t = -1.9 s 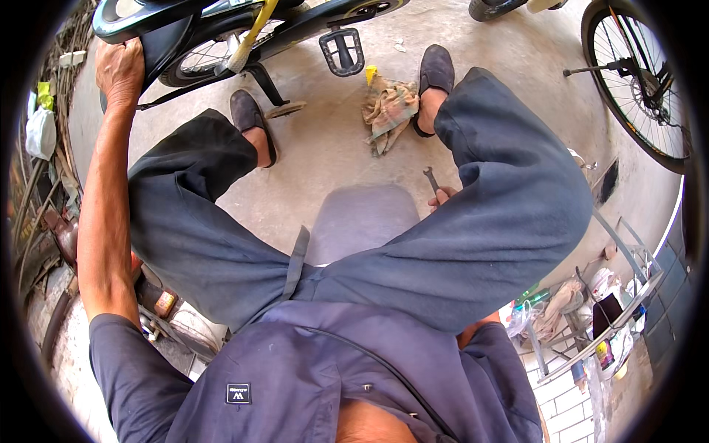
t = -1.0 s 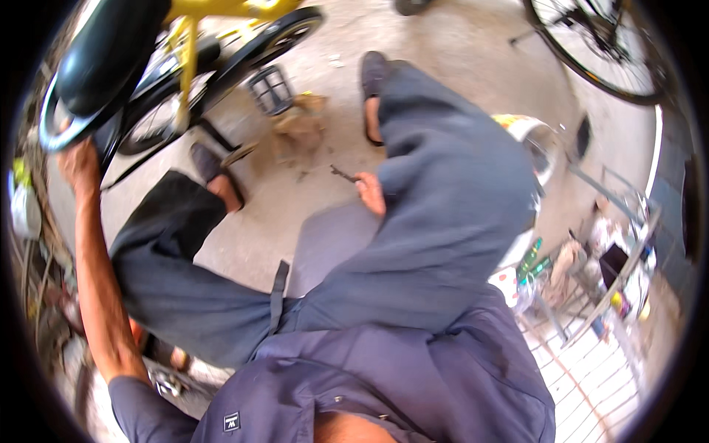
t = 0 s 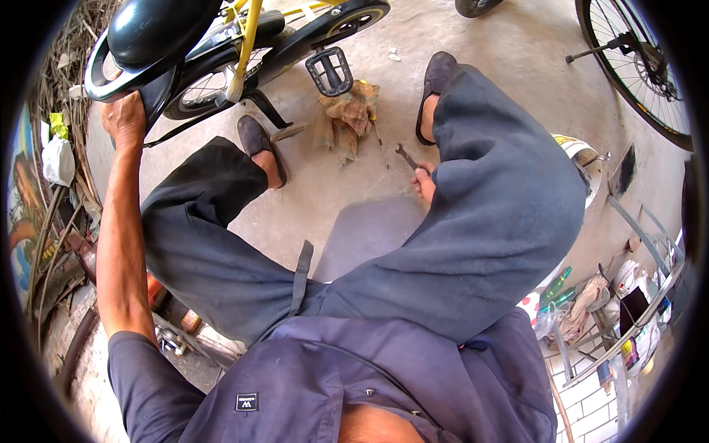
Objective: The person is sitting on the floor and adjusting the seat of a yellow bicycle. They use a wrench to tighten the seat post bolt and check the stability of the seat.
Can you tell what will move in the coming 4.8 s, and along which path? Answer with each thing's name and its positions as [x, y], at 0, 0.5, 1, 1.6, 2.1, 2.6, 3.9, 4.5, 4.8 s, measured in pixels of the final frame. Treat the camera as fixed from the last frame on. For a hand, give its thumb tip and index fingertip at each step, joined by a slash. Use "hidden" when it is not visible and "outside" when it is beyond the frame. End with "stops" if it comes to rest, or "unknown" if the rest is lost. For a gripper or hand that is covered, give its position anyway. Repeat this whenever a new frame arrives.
yellow bicycle with black saddle: [255, 22] [253, 34] [303, 1] outside outside outside [332, 5] [331, 2] outside
dark open-end wrench: [409, 161] [404, 115] [387, 121] [404, 137] [419, 153] stops
yellow-handled screwdriver: [376, 131] [376, 131] [376, 131] [391, 156] [404, 143] stops
right hand: [418, 173]/[415, 168] [405, 132]/[406, 127] [378, 143]/[390, 141] [393, 170]/[400, 172] [434, 172]/[436, 174] unknown

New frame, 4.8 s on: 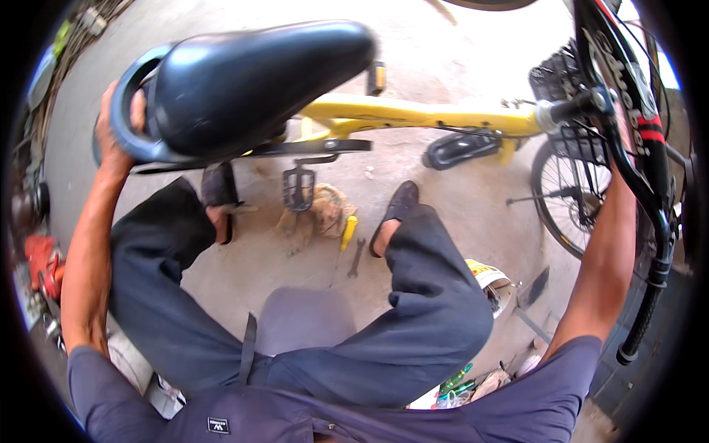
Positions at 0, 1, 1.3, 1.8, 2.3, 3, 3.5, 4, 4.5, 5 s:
yellow bicycle with black saddle: [349, 112] [335, 134] [309, 125] [287, 128] [295, 132] [292, 130] [290, 134] [283, 129] stops
flat silver multi-hole wrench: hidden [346, 193] [304, 143] [305, 123] [310, 126] [304, 124] [302, 129] [304, 120] [307, 119] [311, 118]
left hand: [140, 94]/[137, 79] [177, 82]/[177, 75] [176, 72]/[176, 65] [179, 69]/[183, 59] [185, 67]/[191, 58] [181, 71]/[186, 58] [178, 75]/[181, 58] [174, 75]/[179, 60] stops
right hand: [614, 111]/[617, 107] [353, 199]/[363, 192] [309, 145]/[321, 142] [303, 131]/[319, 120] [307, 128]/[324, 127] [307, 124]/[322, 124] [307, 142]/[318, 127] [301, 132]/[322, 117] [305, 127]/[326, 113] [308, 124]/[331, 111]

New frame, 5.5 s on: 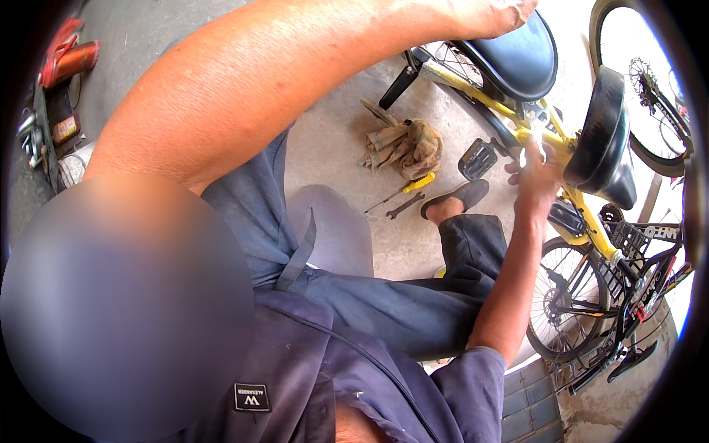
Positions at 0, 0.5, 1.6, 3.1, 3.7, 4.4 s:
yellow bicycle with black saddle: [557, 147] [552, 143] [549, 125] [556, 131] stops
flat silver multi-hole wrench: [536, 127] [525, 114] [534, 105] [537, 112] stops
left hand: outside [543, 38]/[545, 19] [548, 46]/[541, 36] [539, 65]/[539, 57] [545, 75]/[540, 61] [553, 79]/[545, 57]
right hand: [532, 136]/[529, 137] [519, 123]/[517, 125] [533, 120]/[533, 119] [540, 128]/[542, 123] [547, 129]/[547, 127] [544, 128]/[543, 130]

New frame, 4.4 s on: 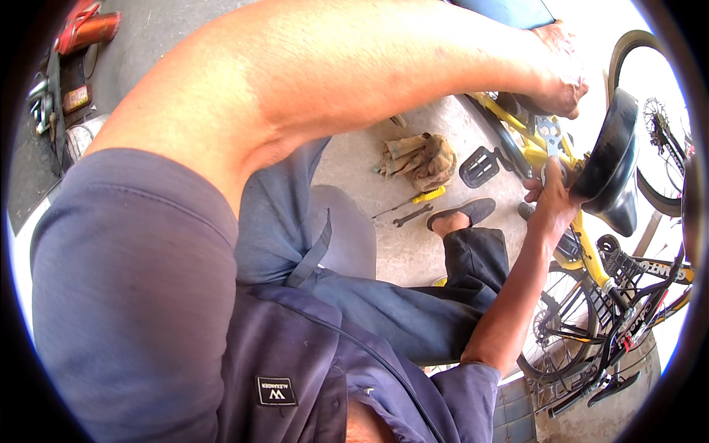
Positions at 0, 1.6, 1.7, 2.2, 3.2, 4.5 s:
left hand: [570, 112]/[565, 90] [572, 118]/[567, 99] [570, 116]/[564, 97] [570, 113]/[563, 95] [567, 117]/[562, 92] [580, 101]/[579, 79]
right hand: [556, 156]/[555, 158] [555, 160]/[553, 168] [553, 160]/[549, 170] [548, 159]/[544, 174] [543, 158]/[535, 164] [566, 160]/[557, 169]

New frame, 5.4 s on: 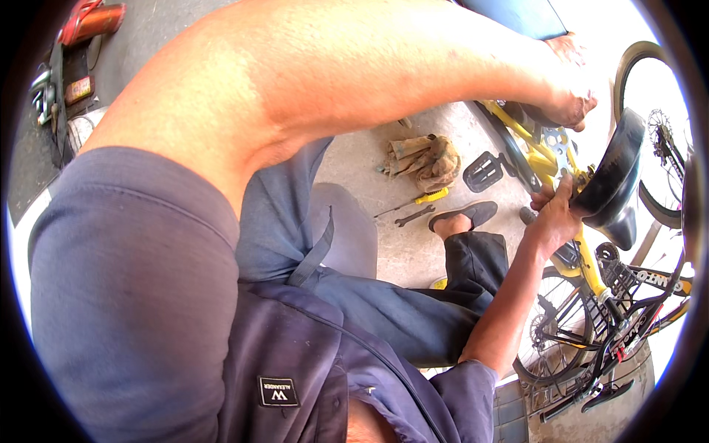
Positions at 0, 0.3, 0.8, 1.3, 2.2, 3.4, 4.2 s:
right hand: [568, 175]/[560, 181] [566, 176]/[560, 178] [566, 176]/[559, 176] [562, 173]/[553, 181] [562, 172]/[556, 179] [550, 170]/[540, 176] [556, 169]/[548, 174]

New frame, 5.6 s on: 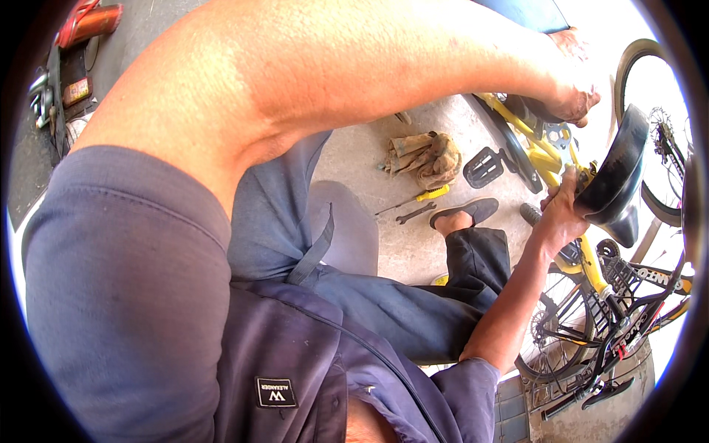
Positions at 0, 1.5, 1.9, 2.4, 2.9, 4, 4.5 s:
left hand: [584, 120]/[589, 96] [577, 119]/[577, 95] [578, 117]/[574, 92] [580, 112]/[572, 86] [585, 113]/[587, 91] [581, 114]/[582, 91] [580, 119]/[582, 95]
right hand: [573, 169]/[565, 177] [568, 169]/[558, 177] [569, 169]/[557, 176] [556, 158]/[551, 165] [562, 163]/[557, 171] [565, 164]/[565, 170] [546, 159]/[542, 162]

